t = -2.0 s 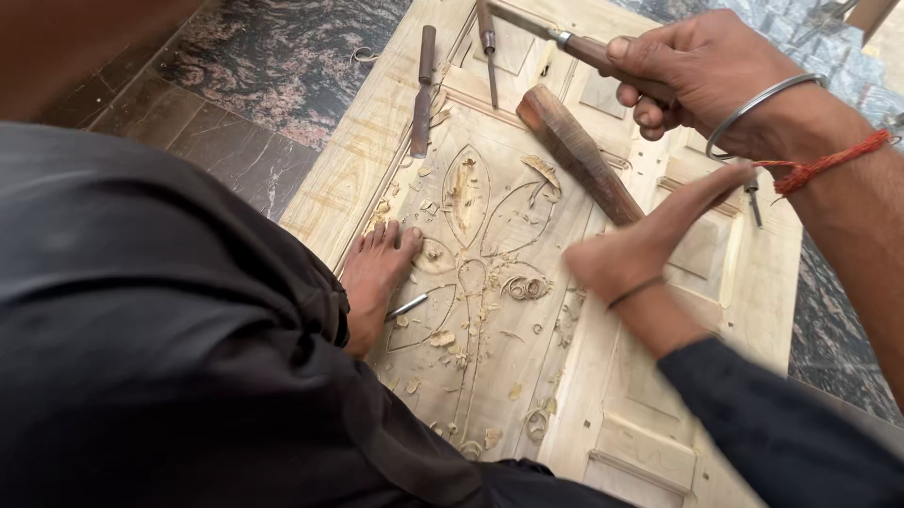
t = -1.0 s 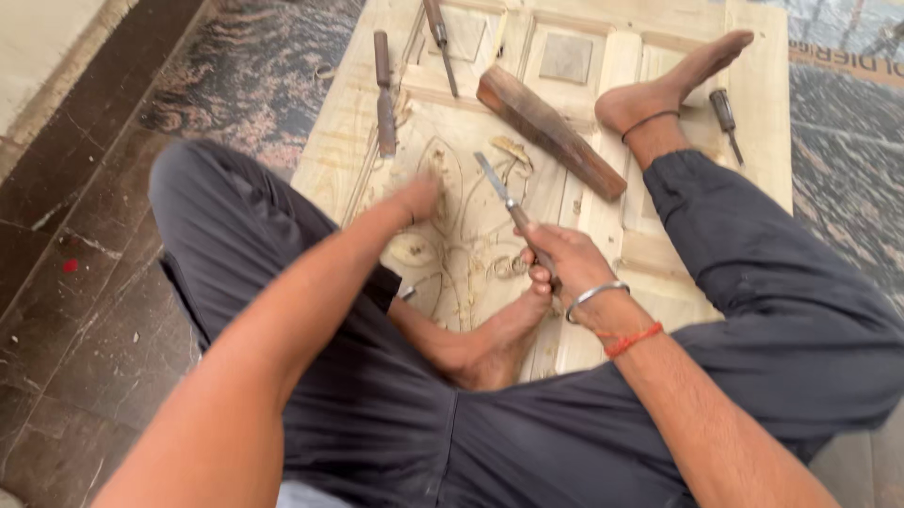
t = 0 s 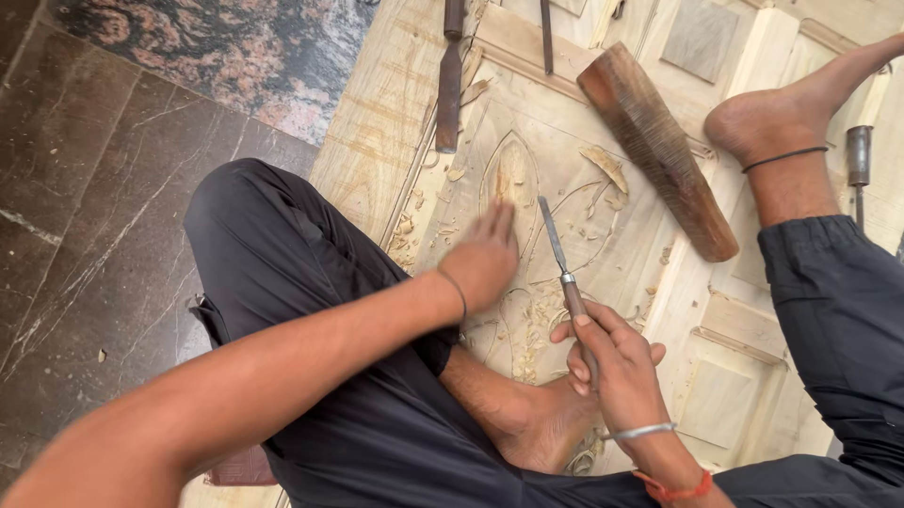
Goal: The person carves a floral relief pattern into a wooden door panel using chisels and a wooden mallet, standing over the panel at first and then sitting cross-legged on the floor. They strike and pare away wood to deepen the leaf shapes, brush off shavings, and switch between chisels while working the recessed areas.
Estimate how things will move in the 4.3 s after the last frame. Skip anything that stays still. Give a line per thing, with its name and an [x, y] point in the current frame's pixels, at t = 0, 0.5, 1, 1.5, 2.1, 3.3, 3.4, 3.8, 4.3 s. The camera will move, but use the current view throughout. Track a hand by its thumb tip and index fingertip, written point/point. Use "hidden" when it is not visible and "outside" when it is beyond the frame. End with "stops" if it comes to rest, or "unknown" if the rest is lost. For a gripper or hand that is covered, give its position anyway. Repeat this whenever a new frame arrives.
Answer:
narrow chisel with wooden handle: [569, 285] [533, 339] [529, 353] [529, 345] [531, 355] [532, 345] [532, 334] stops
left hand: [497, 259]/[507, 225] [524, 299]/[536, 309] [510, 296]/[526, 307] [504, 284]/[520, 300] [509, 288]/[524, 307] [508, 282]/[524, 300] [509, 276]/[524, 292] stops
right hand: [588, 319]/[568, 306] [549, 387]/[542, 337] [549, 401]/[542, 354] [549, 402]/[540, 355] [547, 405]/[542, 360] [548, 385]/[541, 345] stops

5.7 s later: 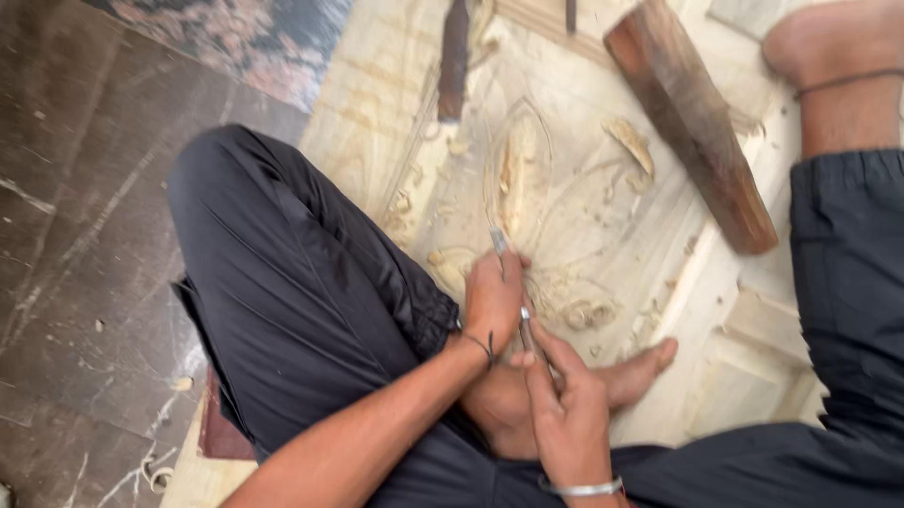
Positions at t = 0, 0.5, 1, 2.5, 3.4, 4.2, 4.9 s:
narrow chisel with wooden handle: [524, 315] [517, 307] [512, 301] [509, 255] [507, 261] [508, 242] [509, 282]
left hand: [512, 241]/[524, 258] [511, 232]/[525, 251] [504, 231]/[517, 249] [505, 200]/[515, 213] [507, 191]/[518, 211] [502, 196]/[512, 211] [502, 222]/[516, 232]
right hand: [529, 349]/[530, 308] [520, 340]/[524, 301] [516, 330]/[519, 297] [514, 295]/[514, 268] [509, 294]/[512, 261] [511, 282]/[511, 247] [505, 315]/[512, 283]

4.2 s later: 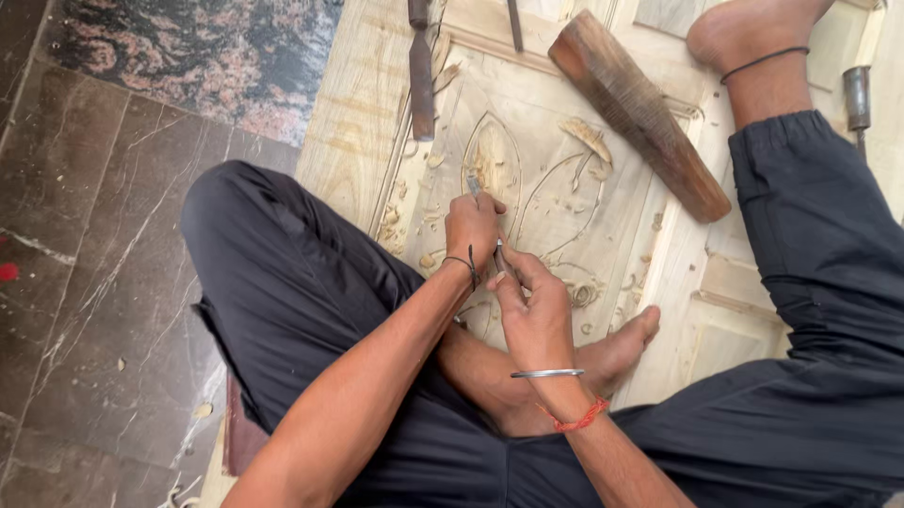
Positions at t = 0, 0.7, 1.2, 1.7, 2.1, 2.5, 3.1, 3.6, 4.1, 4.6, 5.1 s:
narrow chisel with wooden handle: [497, 248] [502, 285] [514, 315] [512, 320] [514, 315] [522, 311] [524, 305] [522, 297] [521, 296] [518, 285] [517, 286]
left hand: [487, 208]/[498, 221] [489, 230]/[503, 239] [499, 262]/[517, 274] [496, 262]/[515, 276] [498, 255]/[515, 270] [506, 253]/[520, 264] [506, 252]/[520, 262] [505, 245]/[518, 254] [506, 244]/[519, 254] [504, 236]/[517, 245] [505, 236]/[519, 248]
right hand: [503, 282]/[500, 251] [502, 314]/[505, 285] [513, 351]/[522, 311] [514, 355]/[523, 323] [516, 342]/[522, 308] [520, 342]/[523, 305] [528, 340]/[529, 307] [529, 335]/[529, 299] [524, 331]/[526, 301] [523, 324]/[525, 295] [520, 311]/[521, 281]

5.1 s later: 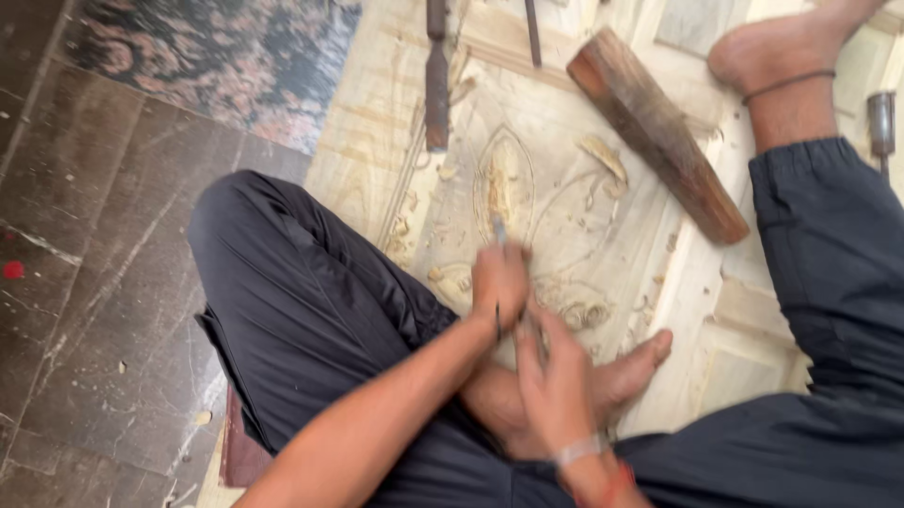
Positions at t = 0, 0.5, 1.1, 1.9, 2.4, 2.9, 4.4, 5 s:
narrow chisel with wooden handle: [524, 299] [523, 296] [529, 288] [523, 286] [518, 285] [516, 281] [511, 289] [517, 339]
left hand: [512, 247]/[527, 260] [516, 233]/[530, 244] [517, 238]/[531, 251] [514, 229]/[528, 240] [512, 223]/[523, 234] [511, 228]/[525, 243] [506, 231]/[520, 244] [516, 294]/[537, 312]
right hand: [527, 326]/[529, 296] [528, 322]/[532, 288] [531, 321]/[532, 292] [527, 317]/[530, 289] [521, 306]/[523, 282] [519, 305]/[522, 280] [506, 313]/[514, 274] [514, 364]/[495, 356]

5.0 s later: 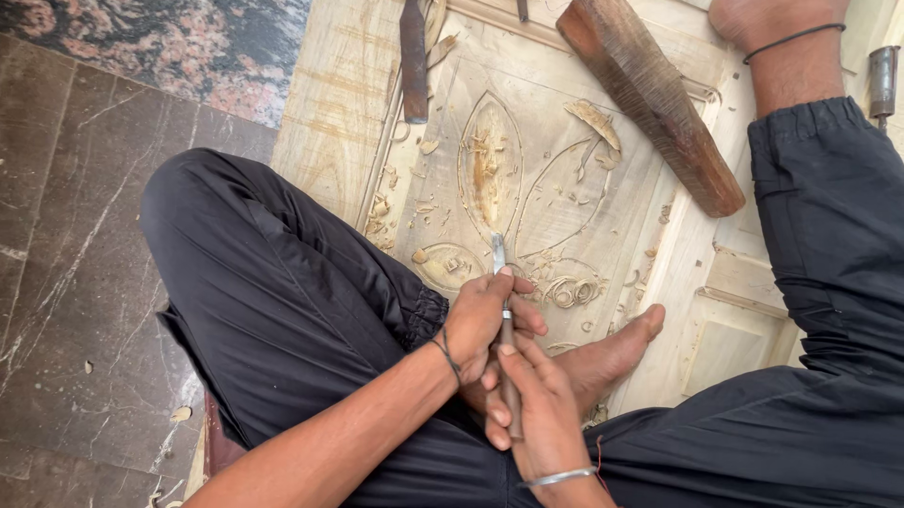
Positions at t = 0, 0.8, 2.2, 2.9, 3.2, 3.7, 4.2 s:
narrow chisel with wooden handle: [506, 315] [503, 312] [507, 305] [510, 304] [513, 296] stops
left hand: [503, 269]/[525, 286] [506, 266]/[526, 290] [514, 259]/[526, 283] [522, 244]/[532, 271] [525, 242]/[535, 270] [526, 233]/[537, 264] [527, 226]/[539, 257]
right hand: [503, 342]/[484, 333] [488, 336]/[482, 343] [497, 321]/[491, 331] [505, 324]/[498, 325] [508, 318]/[507, 325] [519, 311]/[512, 319] [522, 312]/[515, 316]

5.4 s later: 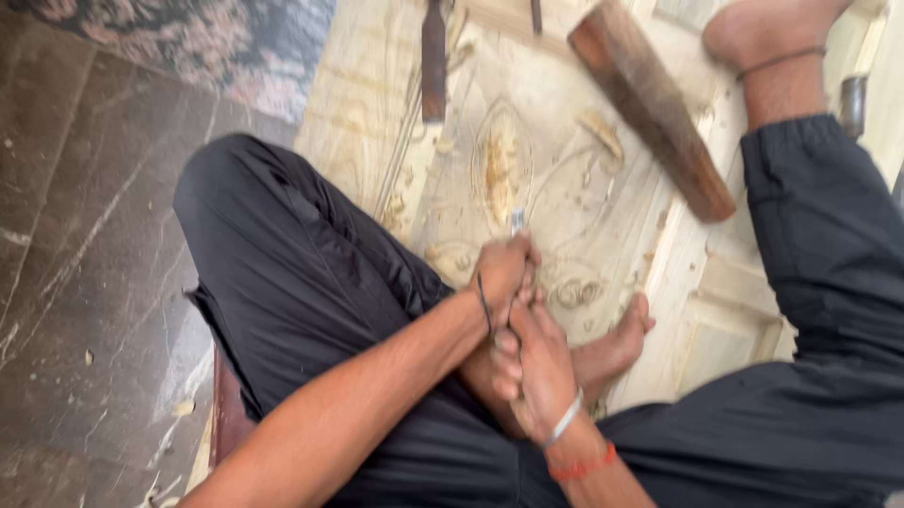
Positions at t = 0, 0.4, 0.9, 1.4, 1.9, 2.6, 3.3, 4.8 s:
left hand: [525, 232]/[535, 261] [527, 222]/[538, 250] [524, 219]/[538, 250] [523, 247]/[546, 268] [526, 241]/[541, 267] [531, 255]/[546, 283] [529, 226]/[543, 252] [529, 229]/[544, 257]
right hand: [516, 299]/[512, 309] [524, 288]/[520, 300] [523, 297]/[519, 295] [534, 315]/[528, 311] [531, 306]/[518, 290] [528, 304]/[520, 304] [533, 290]/[521, 285] [535, 301]/[524, 284]

